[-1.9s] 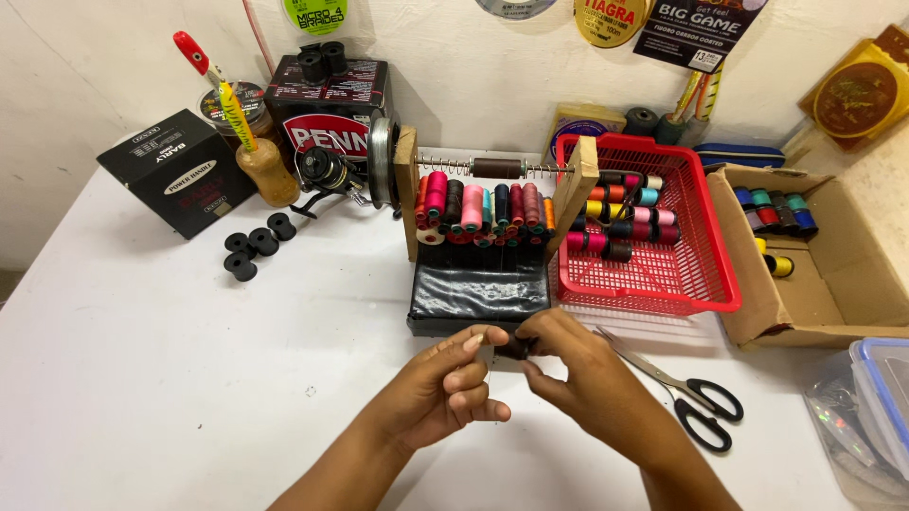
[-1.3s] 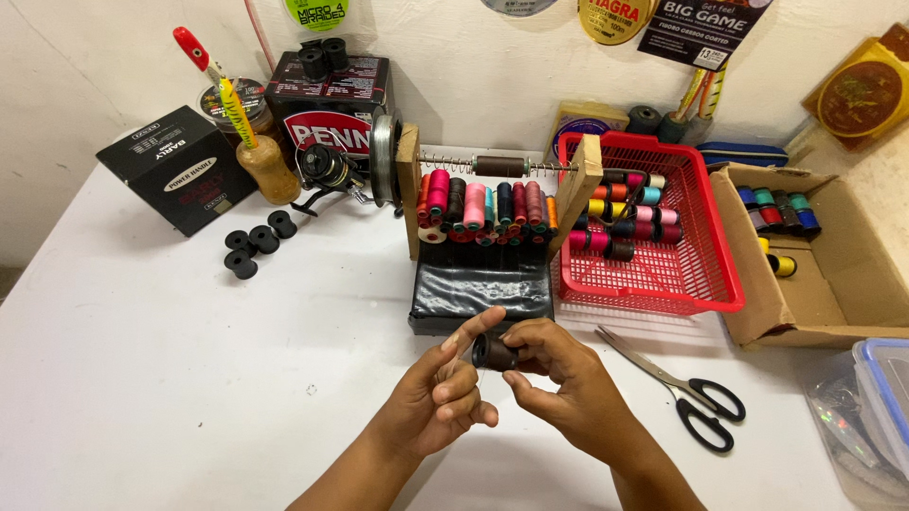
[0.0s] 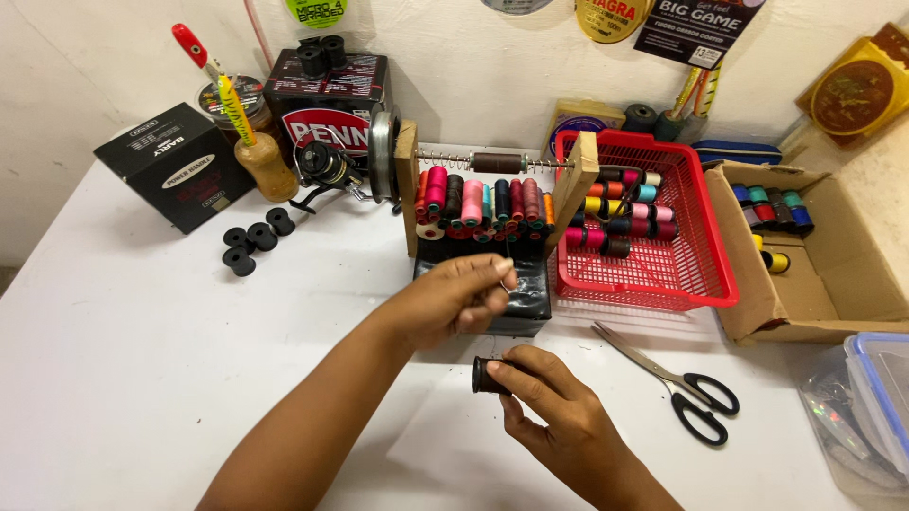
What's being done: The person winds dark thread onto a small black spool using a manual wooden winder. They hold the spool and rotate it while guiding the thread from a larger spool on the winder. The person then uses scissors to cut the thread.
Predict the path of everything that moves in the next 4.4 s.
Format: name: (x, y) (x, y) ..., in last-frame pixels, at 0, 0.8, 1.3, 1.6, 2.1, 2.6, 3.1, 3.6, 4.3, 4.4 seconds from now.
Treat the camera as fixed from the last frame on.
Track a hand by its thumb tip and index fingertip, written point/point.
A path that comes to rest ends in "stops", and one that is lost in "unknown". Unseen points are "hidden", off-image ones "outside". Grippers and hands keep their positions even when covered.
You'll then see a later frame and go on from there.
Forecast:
small black spool of dark brown thread: (491, 376) (498, 452) (505, 472) (510, 397) (511, 339) (504, 347) (509, 352) (474, 404) (459, 406) (459, 406)
left hand: (505, 263)/(510, 286) (502, 230)/(502, 249) (483, 268)/(491, 290) (510, 295)/(546, 306) (510, 314)/(473, 349) (499, 309)/(452, 332) (473, 296)/(467, 298) (474, 412)/(484, 399) (461, 425)/(465, 361) (461, 427)/(464, 358)
right hand: (505, 392)/(493, 365) (525, 472)/(505, 445) (540, 485)/(515, 455) (531, 421)/(517, 389) (526, 365)/(515, 322) (516, 378)/(526, 316) (522, 381)/(532, 332) (483, 422)/(494, 398) (697, 430)/(692, 387) (695, 437)/(693, 390)

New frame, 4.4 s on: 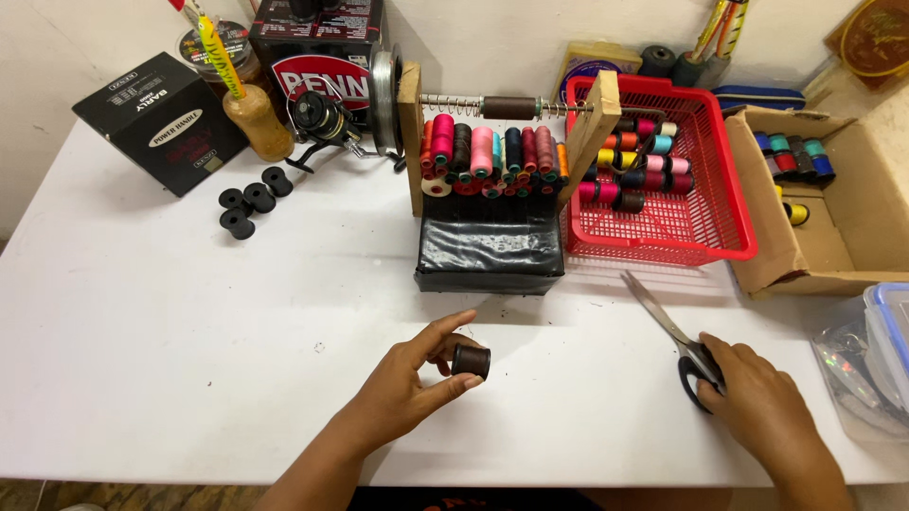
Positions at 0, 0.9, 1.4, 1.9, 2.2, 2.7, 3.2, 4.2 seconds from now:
black-handled scissors: (682, 341) (583, 353) (523, 312) (513, 326) (507, 319) (505, 315) (516, 319) (518, 324)
left hand: (475, 381)/(475, 313) (473, 400)/(465, 360) (471, 390)/(462, 352) (470, 378)/(456, 342) (469, 376)/(459, 338) (470, 385)/(462, 348) (470, 377)/(459, 337) (470, 373)/(464, 335)
right hand: (705, 387)/(704, 342) (522, 362)/(513, 342) (479, 341)/(477, 347) (473, 333)/(473, 341) (472, 325)/(471, 333) (472, 321)/(472, 328) (476, 326)/(476, 334) (478, 328)/(475, 335)

